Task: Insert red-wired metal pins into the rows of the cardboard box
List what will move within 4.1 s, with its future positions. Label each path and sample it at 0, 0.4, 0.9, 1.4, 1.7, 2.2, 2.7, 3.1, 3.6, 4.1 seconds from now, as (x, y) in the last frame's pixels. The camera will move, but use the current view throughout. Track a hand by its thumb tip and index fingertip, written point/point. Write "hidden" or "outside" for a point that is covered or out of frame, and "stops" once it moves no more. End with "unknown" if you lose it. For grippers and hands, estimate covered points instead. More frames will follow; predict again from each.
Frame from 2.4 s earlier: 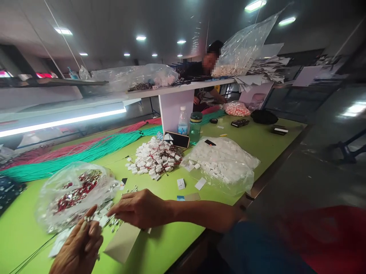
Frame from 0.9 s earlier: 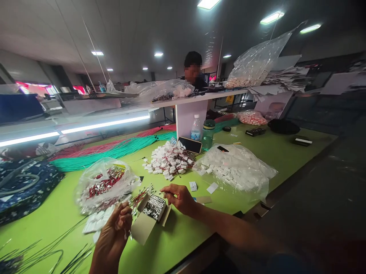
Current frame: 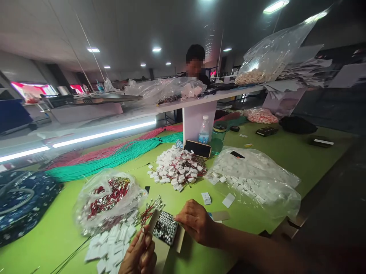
short red wire with metal terminals: (142, 229) (141, 219) (145, 219) (147, 218) (149, 220) (150, 221) (149, 222) (150, 222) (148, 224) (153, 219)
left hand: (149, 235)/(146, 229) (143, 226)/(138, 219) (144, 221)/(143, 219) (147, 224)/(148, 220) (148, 224)/(150, 221) (149, 224)/(150, 223) (150, 226)/(151, 225) (149, 227)/(150, 226) (149, 228)/(152, 225) (149, 226)/(152, 220)
right hand: (180, 222)/(173, 221) (181, 228)/(171, 228) (159, 212)/(157, 213) (153, 212)/(150, 213) (154, 215)/(150, 217) (154, 217)/(150, 221) (154, 221)/(151, 225) (153, 220)/(152, 224) (151, 222)/(148, 225) (157, 215)/(154, 218)

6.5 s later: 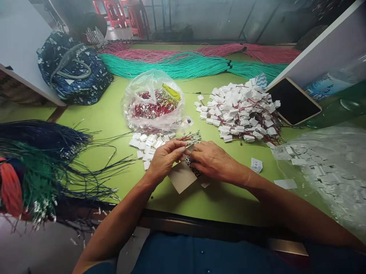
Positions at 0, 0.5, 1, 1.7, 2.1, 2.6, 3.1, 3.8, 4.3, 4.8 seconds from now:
short red wire with metal terminals: (186, 146) (187, 148) (190, 150) (188, 145) (191, 150) (191, 150) (191, 153) (197, 143) hidden hidden
left hand: (187, 148)/(186, 146) (187, 151)/(187, 148) (190, 153)/(189, 151) (186, 150)/(192, 145) (189, 152)/(194, 150) (187, 154)/(190, 154) (187, 158)/(194, 155) (175, 143)/(178, 138) (158, 132)/(160, 129) unknown
right hand: (191, 163)/(190, 160) (197, 157)/(195, 159) (198, 146)/(196, 148) (200, 147)/(198, 147) (198, 150)/(194, 150) (197, 154)/(193, 158) (197, 156)/(192, 159) (200, 147)/(201, 149) (193, 163)/(197, 167) (190, 163)/(193, 169)

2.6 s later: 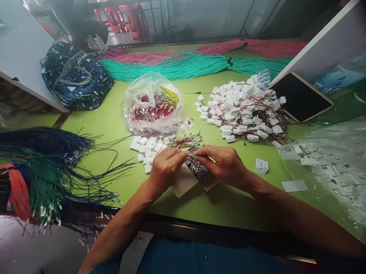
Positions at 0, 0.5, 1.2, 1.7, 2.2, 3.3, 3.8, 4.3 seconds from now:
short red wire with metal terminals: (190, 153) (191, 156) (197, 145) hidden hidden hidden hidden hidden
short red wire with metal terminals: hidden hidden hidden hidden hidden (147, 122) (172, 145) (179, 149)
left hand: (186, 157)/(191, 157) (187, 161)/(194, 157) (173, 146)/(177, 140) (156, 136)/(158, 132) unknown
right hand: (197, 157)/(193, 160) (197, 159)/(192, 162) (200, 148)/(202, 151) (194, 165)/(198, 169) (191, 165)/(194, 171) (194, 151)/(191, 153) (190, 142)/(188, 139) (185, 150)/(183, 149)

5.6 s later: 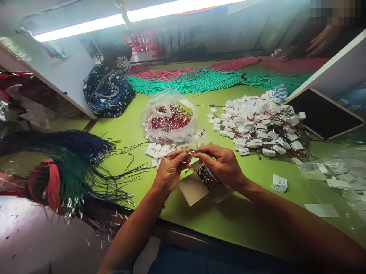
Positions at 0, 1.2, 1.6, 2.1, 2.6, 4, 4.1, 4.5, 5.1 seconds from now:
short red wire with metal terminals: (192, 154) (201, 150) hidden hidden hidden hidden hidden hidden hidden
short red wire with metal terminals: hidden hidden hidden hidden hidden (166, 121) (166, 122) (174, 131) (183, 158)
left hand: (189, 153)/(187, 151) (194, 162)/(195, 159) (185, 160)/(187, 159) (166, 132)/(169, 133) (170, 127)/(171, 129) (168, 126)/(168, 123) (169, 124)/(169, 123) (173, 126)/(169, 125) (181, 152)/(178, 149)
right hand: (198, 154)/(193, 154) (208, 150)/(204, 152) (204, 168)/(204, 171) (203, 171)/(203, 179) (213, 170)/(206, 175) (210, 175)/(205, 177) (211, 176)/(207, 178) (211, 171)/(207, 169) (196, 161)/(191, 160)

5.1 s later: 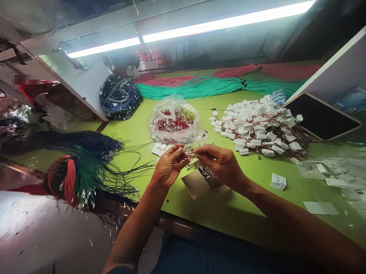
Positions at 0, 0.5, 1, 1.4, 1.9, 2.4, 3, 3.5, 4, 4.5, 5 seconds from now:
short red wire with metal terminals: (186, 154) (191, 156) (194, 157) (194, 157) (200, 146) hidden hidden hidden hidden hidden hidden
short red wire with metal terminals: hidden hidden hidden hidden (185, 157) (183, 157) (181, 158) (180, 156) (181, 155) (177, 152) (186, 154)
left hand: (184, 148)/(181, 146) (189, 153)/(182, 152) (193, 156)/(185, 155) (192, 156)/(185, 156) (187, 153)/(182, 152) (183, 150)/(180, 151) (182, 160)/(178, 149) (179, 153)/(175, 147) (181, 154)/(177, 148) (175, 150)/(171, 145) (186, 154)/(185, 152)
right hand: (198, 155)/(193, 155) (197, 158)/(194, 159) (199, 160)/(196, 163) (196, 160)/(195, 167) (204, 142)/(201, 139) (203, 166)/(203, 169) (202, 163)/(196, 164) (193, 163)/(192, 164) (192, 162)/(188, 164) (188, 164)/(186, 166) (193, 160)/(188, 162)

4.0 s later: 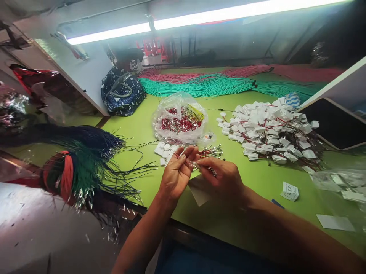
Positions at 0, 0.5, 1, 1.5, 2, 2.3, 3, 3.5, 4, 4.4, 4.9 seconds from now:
short red wire with metal terminals: (188, 158) (183, 154) (194, 158) (197, 156) (200, 161) (200, 162) (201, 154) hidden hidden hidden hidden
short red wire with metal terminals: hidden hidden hidden hidden hidden hidden hidden hidden hidden (178, 112) (178, 139)
left hand: (187, 156)/(183, 150) (182, 152)/(178, 147) (194, 158)/(193, 155) (193, 156)/(191, 154) (197, 160)/(193, 159) (198, 162)/(194, 160) (198, 160)/(193, 149) (176, 129)/(177, 127) (183, 127)/(182, 126) (178, 112)/(172, 121) (180, 141)/(178, 138)
right hand: (200, 167)/(195, 169) (196, 169)/(194, 171) (202, 165)/(197, 167) (206, 160)/(204, 160) (208, 163)/(205, 166) (206, 164)/(204, 167) (209, 156)/(209, 157) (211, 158)/(212, 162) (212, 179)/(213, 182) stops

